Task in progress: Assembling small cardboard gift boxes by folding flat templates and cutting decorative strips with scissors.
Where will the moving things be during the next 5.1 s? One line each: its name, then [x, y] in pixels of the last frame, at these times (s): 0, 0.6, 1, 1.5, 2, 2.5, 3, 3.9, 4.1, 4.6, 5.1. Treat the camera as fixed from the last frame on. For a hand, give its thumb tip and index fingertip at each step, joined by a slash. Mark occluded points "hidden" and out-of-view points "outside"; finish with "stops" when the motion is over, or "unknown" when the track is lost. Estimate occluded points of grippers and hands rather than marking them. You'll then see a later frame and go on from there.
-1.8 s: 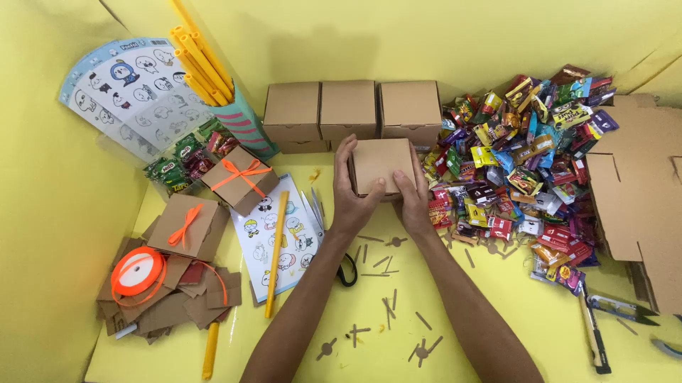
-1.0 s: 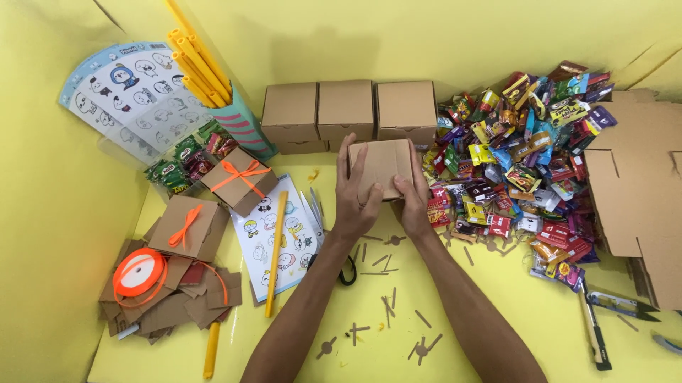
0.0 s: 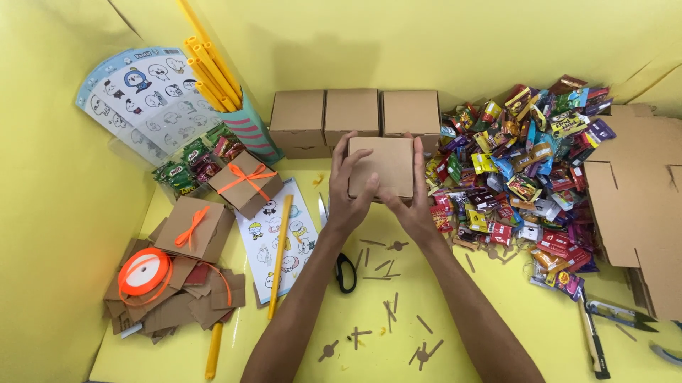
small folded cardboard box: [380, 167] [374, 166] [354, 150] [301, 99] [294, 101] stops
flat cardboard box template: [639, 191] [639, 191] [639, 191] [639, 191] [639, 191] [639, 191] [639, 191] [639, 191] outside outside outside
left hand: [375, 175]/[371, 152] [361, 171]/[357, 138] [340, 152]/[324, 120] [275, 131]/[256, 112] [282, 143]/[253, 112] [284, 145]/[286, 131] [463, 166]/[467, 153] [628, 233]/[606, 240] [638, 242]/[608, 239] [642, 246]/[586, 203] [623, 235]/[611, 234]
right hand: [380, 192]/[419, 139] [375, 190]/[417, 140] [341, 186]/[391, 125] [287, 124]/[330, 70] [277, 122]/[322, 76] [327, 111]/[337, 89] [488, 137]/[481, 138] [651, 172]/[642, 173] [667, 181]/[659, 180] [645, 191]/[641, 185] [635, 190]/[627, 180]

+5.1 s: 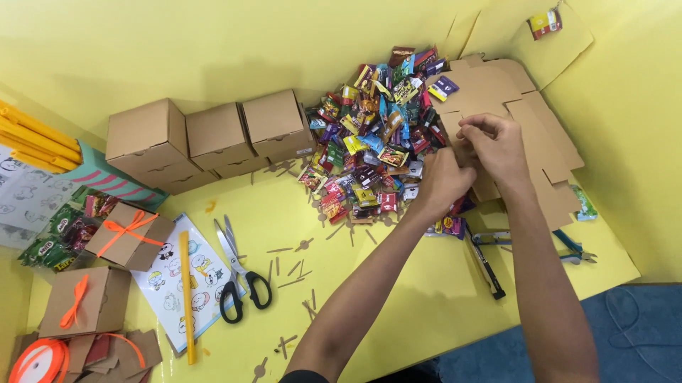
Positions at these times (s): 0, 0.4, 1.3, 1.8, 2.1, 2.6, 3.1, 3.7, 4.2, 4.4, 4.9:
flat cardboard box template: [517, 144] [517, 139] [483, 132] [393, 117] [287, 142] [262, 195] [262, 198] [263, 197] [250, 195] [247, 184] [252, 184]
left hand: [464, 171]/[461, 173] [474, 169]/[475, 167] [428, 137]/[432, 133] [335, 134]/[341, 117] [231, 170]/[233, 148] [217, 184]/[217, 169] [229, 192]/[225, 177] [224, 196]/[221, 169] [209, 197]/[205, 165] [204, 188]/[201, 157] [215, 181]/[210, 162]
right hand: [464, 130]/[456, 123] [467, 115]/[461, 106] [468, 74]/[456, 72] [484, 66]/[470, 62] [353, 98]/[357, 78] [291, 138]/[294, 122] [287, 169]/[288, 152] [319, 159]/[306, 159] [287, 175]/[287, 173] [307, 144]/[300, 151] [300, 155]/[295, 149]

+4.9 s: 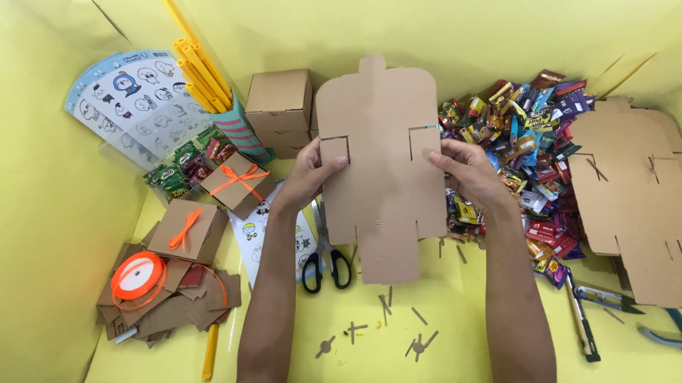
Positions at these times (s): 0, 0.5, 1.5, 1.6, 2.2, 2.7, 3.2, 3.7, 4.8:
flat cardboard box template: [382, 170] [333, 160] [329, 166] [330, 167] [300, 167] [331, 176] [366, 191] [382, 191] [396, 152]
small folded cardboard box: hidden [406, 133] [398, 117] [400, 117] [392, 116] [399, 112] hidden hidden hidden
left hand: [350, 159]/[346, 139] [300, 145]/[297, 123] [295, 152]/[295, 124] [295, 153]/[295, 126] [270, 154]/[270, 120] [297, 157]/[299, 132] [334, 169]/[334, 142] [349, 171]/[348, 146] [281, 144]/[263, 142]
right hand: [430, 154]/[423, 147] [428, 150]/[431, 142] [397, 111]/[409, 121] [403, 106]/[416, 122] [348, 143]/[391, 105] [381, 133]/[380, 117] [415, 128]/[428, 112] [450, 124]/[443, 119] [431, 128]/[450, 97]

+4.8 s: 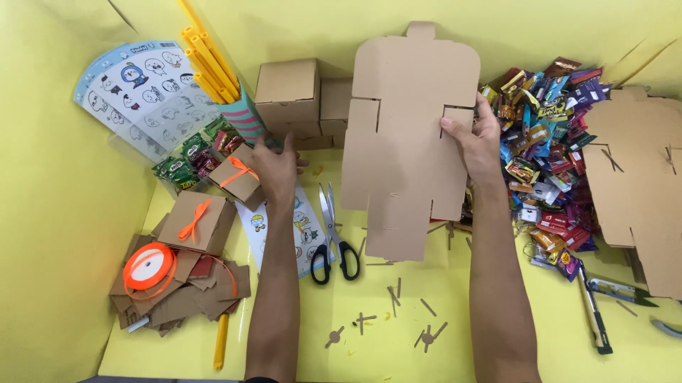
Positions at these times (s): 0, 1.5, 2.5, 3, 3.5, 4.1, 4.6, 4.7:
flat cardboard box template: [407, 144] [432, 140] [409, 151] [425, 137] [392, 160] [386, 189] [383, 205] [391, 207]
left hand: [291, 136]/[272, 135] [293, 136]/[281, 135] [293, 144]/[285, 134] [298, 146]/[285, 147] [355, 122]/[357, 122] [355, 140]/[354, 142] [340, 141]/[355, 139] [318, 123]/[375, 135]
right hand: [443, 119]/[463, 87] [476, 116]/[472, 112] [458, 118]/[455, 111] [477, 105]/[471, 101] [440, 111]/[432, 109] [421, 137]/[427, 137] [438, 135]/[422, 129] [431, 139]/[417, 132]

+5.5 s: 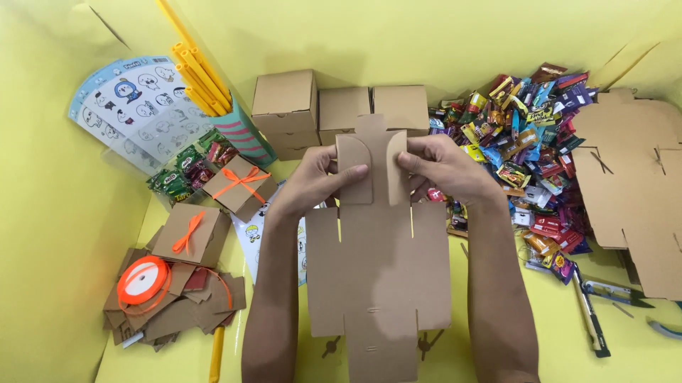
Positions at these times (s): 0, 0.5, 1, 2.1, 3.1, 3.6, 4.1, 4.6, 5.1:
flat cardboard box template: [376, 245] [388, 260] [385, 265] [373, 246] [378, 196] [374, 215] [371, 213] [367, 211] [365, 208]
left hand: [367, 171]/[360, 173] [365, 188]/[373, 142] [365, 186]/[377, 146] [355, 150]/[354, 155] [333, 170]/[327, 133] [334, 197]/[327, 173] [338, 199]/[335, 183] [333, 198]/[331, 187] [332, 197]/[325, 193]
right hand: [395, 161]/[387, 163] [402, 169]/[393, 168] [401, 176]/[388, 150] [381, 160]/[374, 130] [402, 161]/[407, 155] [403, 186]/[400, 166] [401, 196]/[398, 175] [404, 189]/[401, 175] [410, 192]/[402, 190]

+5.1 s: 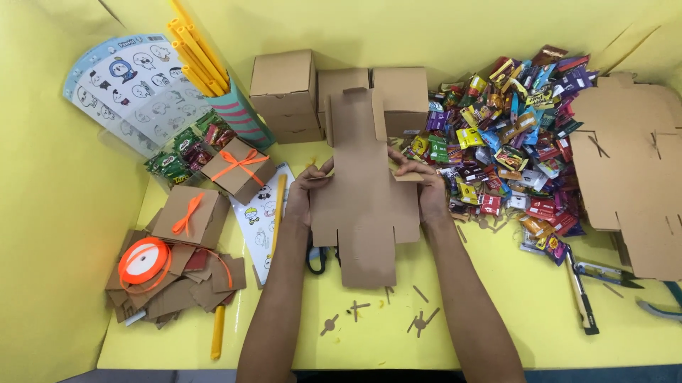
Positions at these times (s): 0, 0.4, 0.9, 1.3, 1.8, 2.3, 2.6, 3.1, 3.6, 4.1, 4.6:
flat cardboard box template: [363, 191] [363, 192] [364, 190] [365, 182] [365, 180] [357, 178] [363, 176] [371, 197] [381, 234] [381, 250] [386, 266]
left hand: [330, 180]/[323, 176] [329, 183]/[324, 182] [323, 168]/[330, 171] [336, 181]/[331, 166] [334, 175]/[334, 175] [325, 169]/[324, 172] [331, 170]/[332, 166] [340, 200]/[341, 170] [357, 225]/[367, 190] [356, 197]/[356, 172] [356, 215]/[361, 204]
right hand: [408, 177]/[400, 174] [425, 177]/[406, 184] [400, 175]/[406, 153] [398, 170]/[395, 162] [397, 168]/[393, 160] [420, 222]/[421, 185] [424, 187]/[429, 164] [404, 188]/[405, 176] [401, 178]/[396, 163] [385, 195]/[376, 182] [381, 203]/[377, 195]

